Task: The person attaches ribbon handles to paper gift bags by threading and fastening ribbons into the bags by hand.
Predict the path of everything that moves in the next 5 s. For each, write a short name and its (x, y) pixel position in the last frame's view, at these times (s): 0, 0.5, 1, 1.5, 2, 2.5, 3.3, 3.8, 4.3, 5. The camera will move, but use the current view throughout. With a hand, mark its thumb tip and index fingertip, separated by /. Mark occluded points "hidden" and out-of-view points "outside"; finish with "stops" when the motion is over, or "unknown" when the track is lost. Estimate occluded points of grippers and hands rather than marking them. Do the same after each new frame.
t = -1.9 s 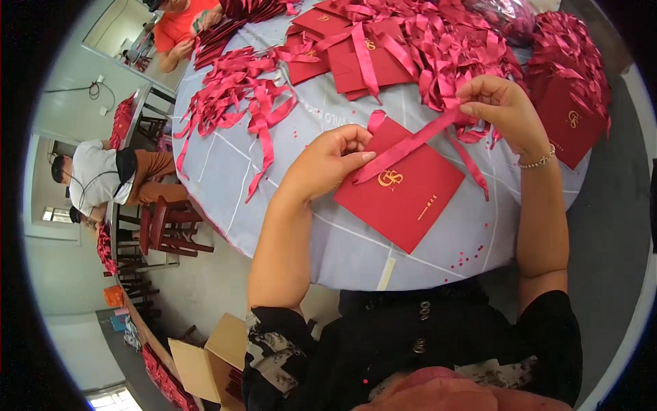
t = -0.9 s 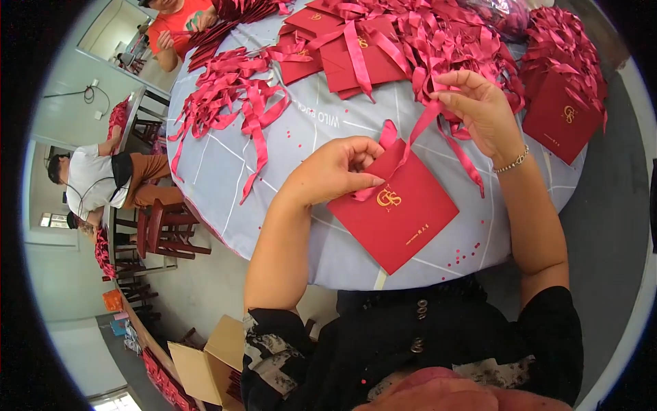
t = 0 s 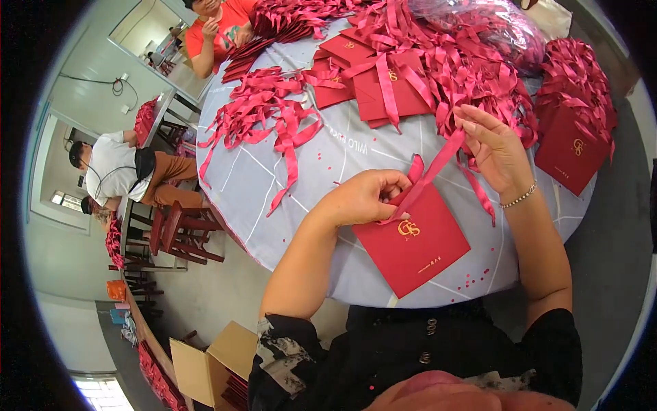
red paper gift bag with gold logo: (413, 237) (417, 238) (413, 230) (415, 233) (419, 239) (418, 236) (420, 259) (409, 268) (414, 265) (419, 227)
pink satin ribbon: (429, 177) (435, 196) (432, 211) (420, 219) (404, 224) (412, 225) (437, 256) (436, 262) (442, 262) (417, 180)
left hand: (402, 220)/(411, 198) (407, 215)/(409, 201) (403, 203)/(405, 185) (403, 203)/(406, 185) (406, 206)/(409, 188) (410, 210)/(414, 190) (416, 225)/(425, 226) (412, 229)/(422, 229) (413, 222)/(416, 224) (356, 138)/(356, 133)
right hand: (470, 123)/(460, 109) (456, 132)/(440, 126) (429, 177)/(426, 173) (423, 188)/(420, 183) (418, 191)/(417, 184) (424, 186)/(428, 182) (436, 214)/(434, 211) (443, 226)/(446, 224) (451, 215)/(454, 215) (451, 173)/(453, 178)

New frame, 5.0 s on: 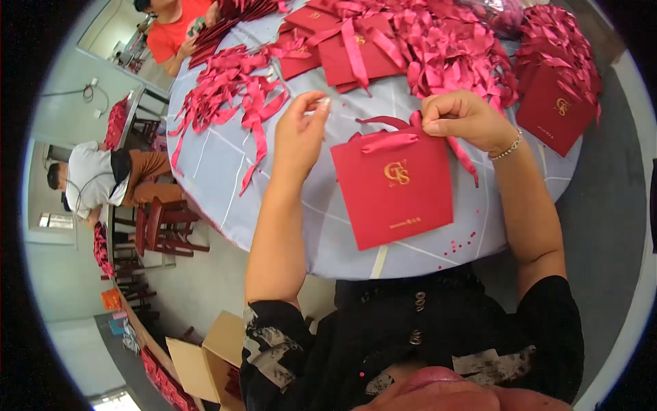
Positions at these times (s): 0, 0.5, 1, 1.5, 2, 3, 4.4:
red paper gift bag with gold logo: (394, 187) (550, 97) (550, 115) stops
pink satin ribbon: (391, 142) (571, 82) hidden hidden hidden hidden hidden
red paper gift bag with folded base: hidden hidden hidden hidden (350, 70) (372, 166) (396, 165)
flat red paper gift bag: hidden hidden hidden hidden hidden (364, 106) (339, 100)
left hand: (324, 105)/(325, 100) (348, 120)/(348, 116) (359, 127)/(358, 125) (370, 133)/(369, 128) (316, 93)/(310, 92) (354, 139)/(339, 117) (371, 155)/(364, 124)
right hand: (427, 132)/(429, 137) (594, 110)/(593, 113) (539, 113)/(545, 102) (381, 78)/(356, 43) (383, 87)/(355, 60) (387, 155)/(368, 148) (400, 123)/(406, 124)

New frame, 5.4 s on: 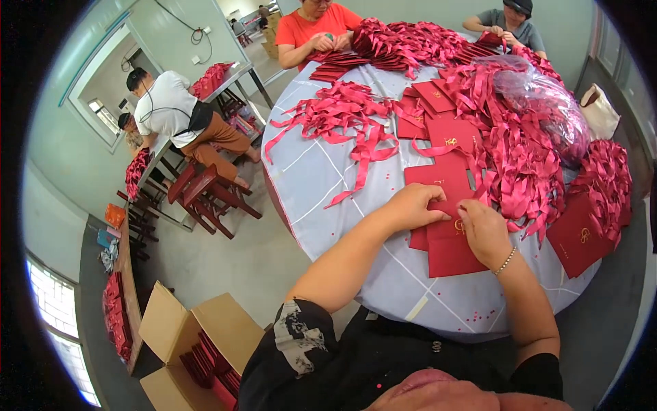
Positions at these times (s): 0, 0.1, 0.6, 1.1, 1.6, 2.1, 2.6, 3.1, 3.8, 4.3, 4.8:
pink satin ribbon: hidden hidden hidden hidden hidden hidden hidden hidden hidden (498, 217) (499, 231)

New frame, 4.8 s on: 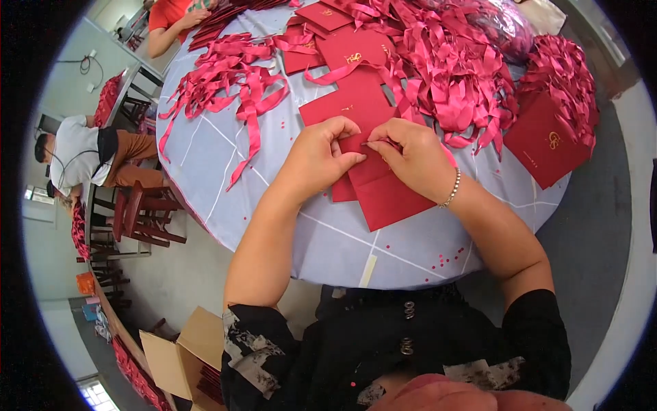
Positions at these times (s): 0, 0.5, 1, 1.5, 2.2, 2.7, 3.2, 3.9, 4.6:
red paper gift bag with folded base: (388, 187) (391, 188) (414, 181) (402, 189) (416, 200) (416, 213) (420, 195) (404, 199) (383, 180)
pink satin ribbon: (443, 152) (446, 153) (459, 164) (459, 161) (407, 180) (405, 194) (365, 152) (383, 158) (423, 125)
left hand: (359, 161)/(355, 140) (364, 158)/(359, 140) (364, 165)/(363, 143) (368, 168)/(366, 146) (380, 175)/(388, 163) (380, 189)/(380, 188) (314, 144)/(323, 132) (379, 168)/(391, 126) (384, 138)/(365, 148)
right hand: (375, 145)/(376, 141) (378, 141)/(380, 138) (380, 168)/(383, 153) (385, 163)/(387, 154) (409, 171)/(404, 160) (406, 184)/(403, 178) (410, 160)/(406, 152) (394, 167)/(386, 146) (476, 109)/(475, 103)

